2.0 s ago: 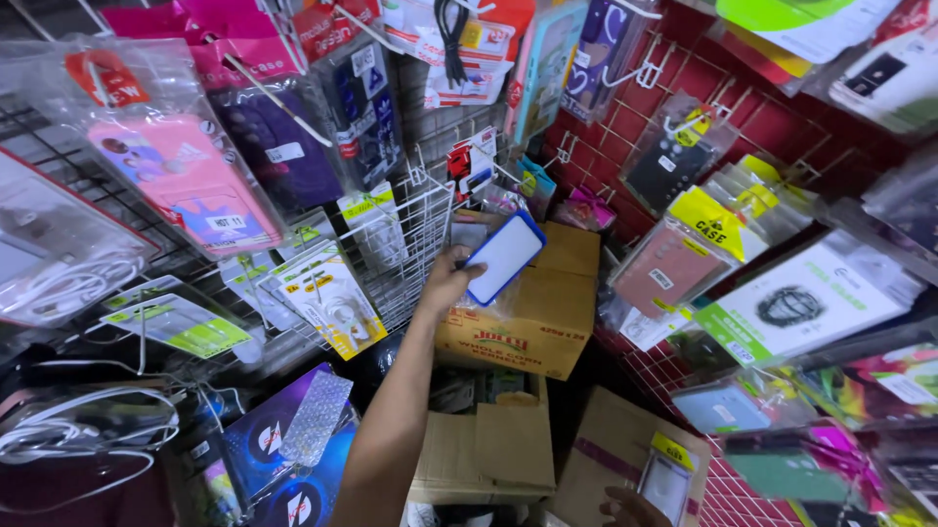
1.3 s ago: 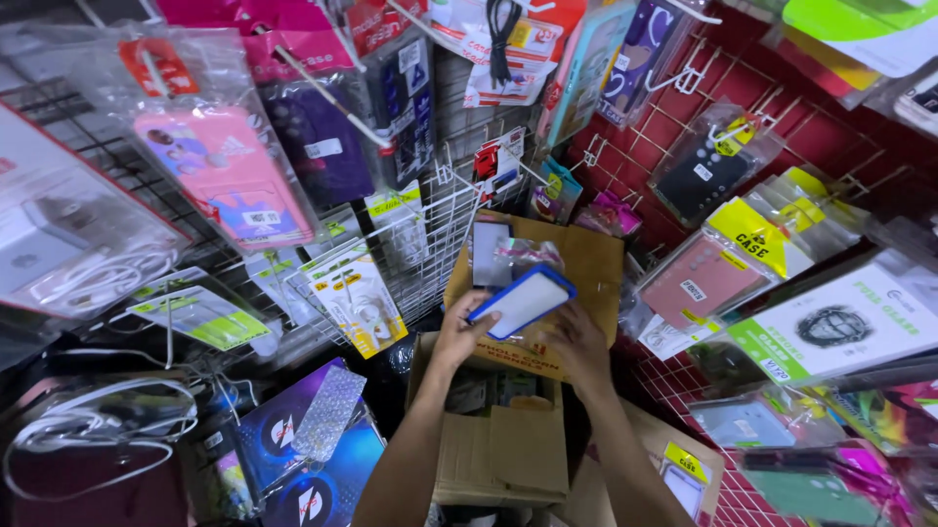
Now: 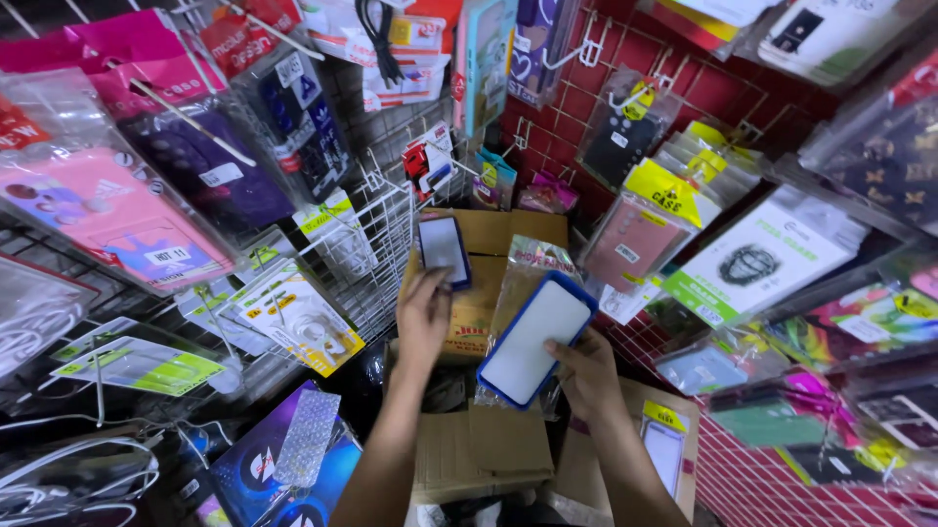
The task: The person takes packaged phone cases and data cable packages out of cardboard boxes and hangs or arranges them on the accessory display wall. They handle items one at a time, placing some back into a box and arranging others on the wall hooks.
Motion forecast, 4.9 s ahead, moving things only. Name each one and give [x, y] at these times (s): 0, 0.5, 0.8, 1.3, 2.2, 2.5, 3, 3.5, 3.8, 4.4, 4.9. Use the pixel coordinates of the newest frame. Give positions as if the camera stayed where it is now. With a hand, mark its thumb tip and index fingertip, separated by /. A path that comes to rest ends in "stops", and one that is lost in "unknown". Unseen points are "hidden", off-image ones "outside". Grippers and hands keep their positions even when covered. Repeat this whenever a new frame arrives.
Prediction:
bright blue phone case with white insert: [536, 338] [542, 358] [529, 356] [479, 445] [456, 483] [455, 482] [464, 468] [492, 449] [497, 431] [525, 424] [516, 384]
clear sleeve with holographic header: [528, 307] [549, 325] [546, 334] [587, 335] [548, 356] [537, 382] [545, 378] [541, 365] [529, 362] [546, 358] [516, 365]
dark navy phone case with white insert: [443, 252] [468, 285] stops
clear sleeve with white printed logo: [443, 255] [480, 303] stops
left hand: [447, 291]/[451, 269] [523, 393]/[512, 377] [513, 391]/[514, 379] [453, 466]/[452, 452] [428, 502]/[427, 489] [425, 501]/[423, 487] [435, 485]/[431, 470] [466, 473]/[464, 456] [472, 458]/[452, 420] [504, 472]/[458, 413] [506, 476]/[509, 419]
right hand: [551, 346]/[556, 327] [556, 364]/[561, 336] [570, 379]/[563, 366] [607, 372]/[595, 356] [532, 401]/[528, 364] [538, 389]/[539, 369] [539, 402]/[548, 364] [524, 420]/[524, 398] [498, 440]/[493, 418] [560, 419]/[504, 366] [537, 428]/[494, 393]

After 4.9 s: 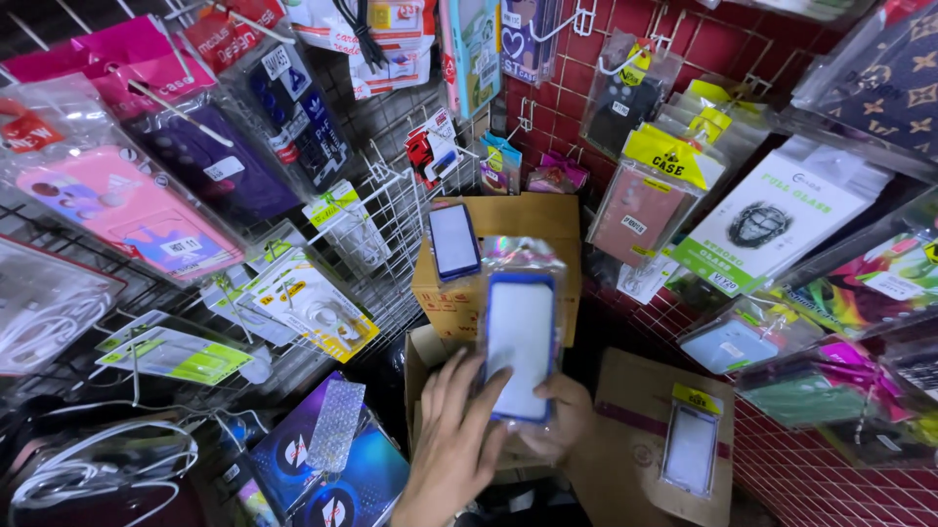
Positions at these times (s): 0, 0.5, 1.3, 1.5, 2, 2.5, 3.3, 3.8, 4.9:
bright blue phone case with white insert: [520, 346] [530, 340] [524, 344] [523, 349] [496, 338] [500, 343] [507, 351] [507, 358] [532, 349]
clear sleeve with holographic header: [522, 331] [528, 336] [523, 332] [522, 337] [492, 327] [496, 331] [506, 338] [507, 343] [530, 334]
left hand: [510, 430]/[510, 373] [528, 474]/[534, 389] [513, 406]/[500, 384] [512, 407]/[490, 363] [493, 396]/[486, 375] [500, 403]/[495, 379] [506, 412]/[501, 389] [502, 416]/[495, 388] [497, 412]/[495, 416]
right hand: [544, 389]/[502, 359] [565, 367]/[518, 346] [558, 376]/[516, 361] [555, 381]/[516, 364] [527, 437]/[547, 398] [542, 396]/[563, 403] [548, 416]/[531, 382] [557, 424]/[546, 422] [554, 407]/[541, 376]

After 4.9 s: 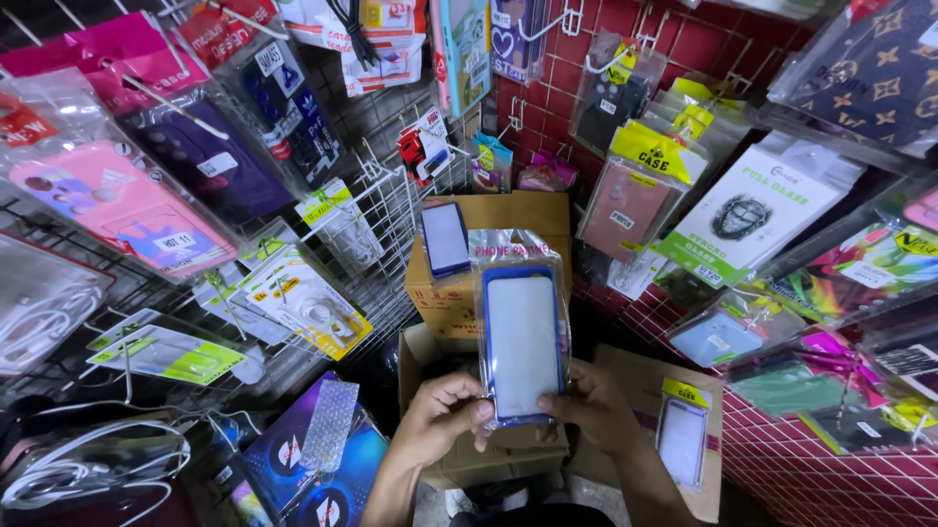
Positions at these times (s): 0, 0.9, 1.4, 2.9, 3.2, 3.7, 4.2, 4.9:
bright blue phone case with white insert: [523, 344] [538, 320] [544, 322] [489, 341] [494, 337] [496, 344] [493, 343] [492, 330]
clear sleeve with holographic header: [520, 329] [541, 306] [547, 306] [478, 326] [486, 319] [493, 325] [490, 324] [489, 311]
left hand: [489, 407]/[487, 411] [545, 420]/[526, 360] [522, 399]/[508, 350] [506, 382]/[491, 355] [502, 385]/[492, 362] [492, 391]/[485, 366] [489, 390]/[482, 365] [491, 381]/[480, 364]
right hand: [545, 401]/[531, 371] [546, 360]/[548, 326] [557, 360]/[555, 323] [548, 385]/[551, 356] [558, 379]/[557, 365] [560, 394]/[553, 381] [551, 391]/[544, 379] [558, 373]/[564, 363]

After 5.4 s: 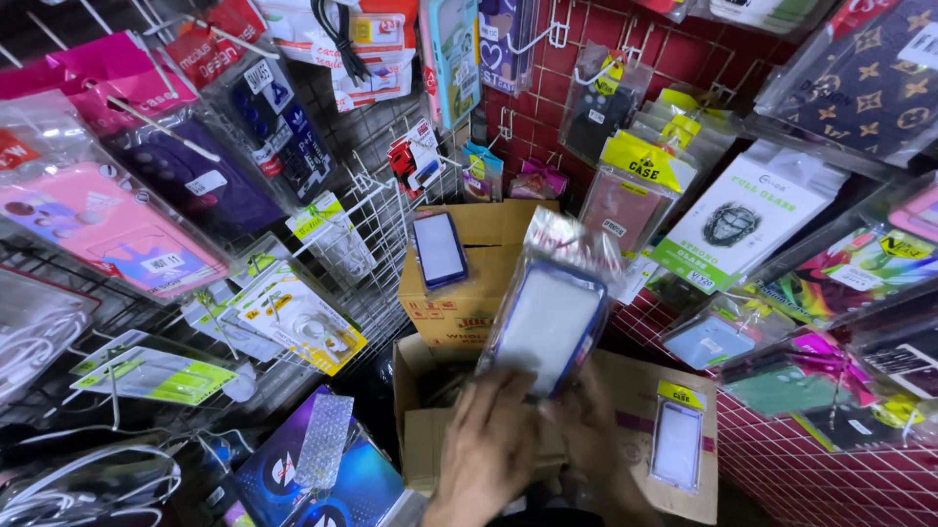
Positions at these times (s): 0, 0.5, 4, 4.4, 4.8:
bright blue phone case with white insert: [545, 326] [543, 332] [583, 129] stops
clear sleeve with holographic header: [550, 309] [547, 312] [589, 114] stops
dark navy phone case with white insert: [440, 249] [440, 249] [440, 249] [440, 249] [420, 240]
clear sleeve with white printed logo: [440, 253] [440, 253] [440, 253] [440, 253] [420, 242]
left hand: [529, 423]/[525, 374] [518, 393]/[501, 366] [535, 186]/[525, 164] [451, 252]/[450, 242] [411, 259]/[390, 262]

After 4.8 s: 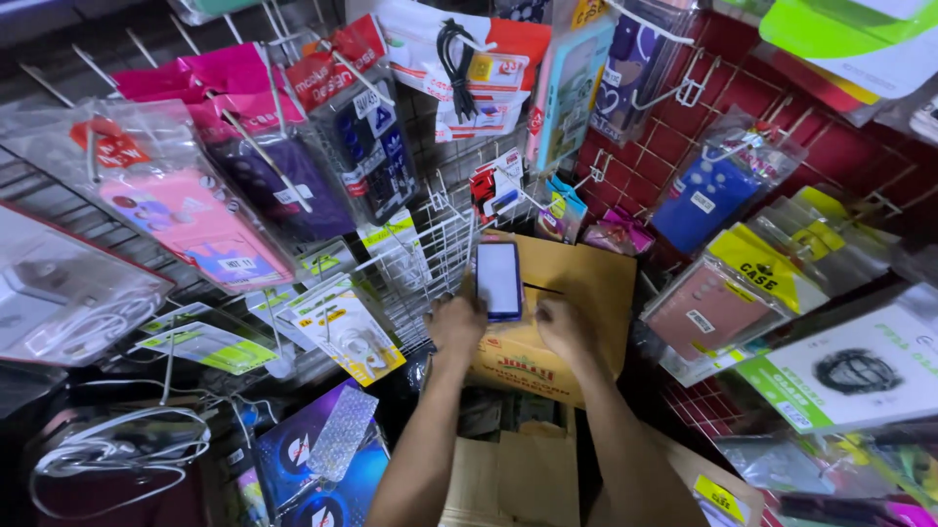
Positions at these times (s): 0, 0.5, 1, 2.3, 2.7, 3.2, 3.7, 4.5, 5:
dark navy phone case with white insert: [498, 280] [514, 300] [551, 405] [515, 449] [502, 448] outside outside [498, 519] [520, 520]
clear sleeve with white printed logo: [498, 283] [514, 304] [555, 403] [616, 436] [601, 442] [624, 413] [611, 422] [646, 436] [638, 402]
left hand: [486, 303]/[463, 298] [506, 313]/[497, 312] [530, 433]/[512, 401] [490, 482]/[487, 453] [482, 483]/[479, 454] outside/[455, 517] outside/[462, 507] [466, 526]/[471, 494] outside/[497, 501]
right hand: [538, 314]/[540, 314] [533, 336]/[532, 334] [574, 432]/[547, 409] [611, 490]/[609, 471] [576, 493]/[573, 473] [588, 476]/[585, 474] [584, 487]/[576, 484] [631, 493]/[608, 497] [608, 500]/[587, 509]

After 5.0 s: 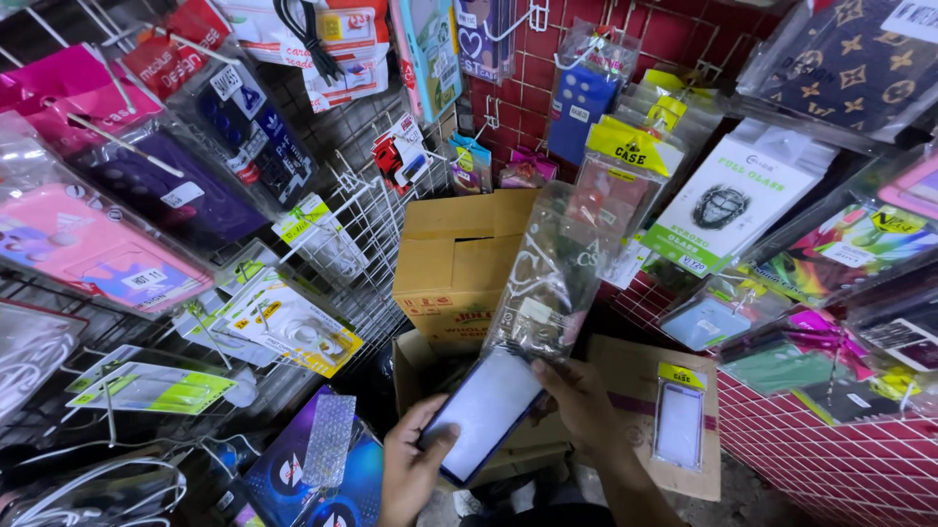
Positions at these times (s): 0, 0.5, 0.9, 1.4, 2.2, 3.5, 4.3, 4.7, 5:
dark navy phone case with white insert: [481, 414] [490, 405] [496, 394] [528, 382] [526, 357] [549, 339] [558, 337] [545, 341] [544, 345]
clear sleeve with white printed logo: [548, 281] [540, 277] [531, 291] [557, 314] [527, 327] [552, 332] [558, 335] [545, 337] [544, 339]
left hand: [458, 429]/[453, 403] [468, 425]/[461, 398] [474, 416]/[450, 370] [506, 402]/[453, 359] [528, 441]/[529, 380] [551, 455]/[564, 425] [534, 465]/[548, 445] [546, 395]/[547, 382] [547, 398]/[533, 355]
right hand: [542, 363]/[529, 380] [540, 367]/[523, 378] [535, 381]/[518, 379] [561, 358]/[505, 342] [562, 343]/[515, 342] [590, 337]/[521, 337] [584, 350]/[529, 318] [576, 350]/[537, 342] [572, 355]/[539, 346]

